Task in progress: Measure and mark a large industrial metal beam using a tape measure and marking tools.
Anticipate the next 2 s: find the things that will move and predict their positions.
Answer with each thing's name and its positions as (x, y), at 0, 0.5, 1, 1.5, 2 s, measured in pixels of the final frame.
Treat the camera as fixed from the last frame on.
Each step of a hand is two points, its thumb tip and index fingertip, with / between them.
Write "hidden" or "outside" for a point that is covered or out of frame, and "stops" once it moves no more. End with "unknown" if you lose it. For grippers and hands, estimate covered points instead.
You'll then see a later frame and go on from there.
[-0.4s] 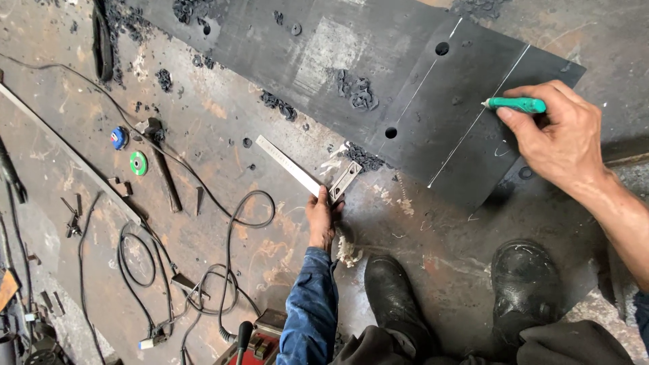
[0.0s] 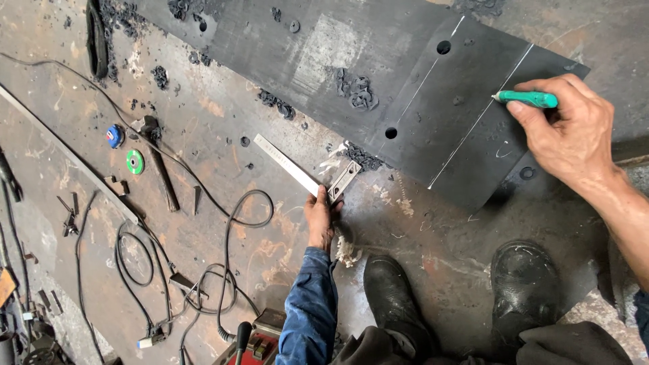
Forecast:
green marker pen: (526, 98) (530, 93) (532, 95) (542, 136) (477, 158)
right hand: (513, 102)/(522, 87) (516, 98)/(527, 85) (518, 100)/(526, 88) (530, 143)/(539, 134) (466, 163)/(470, 149)

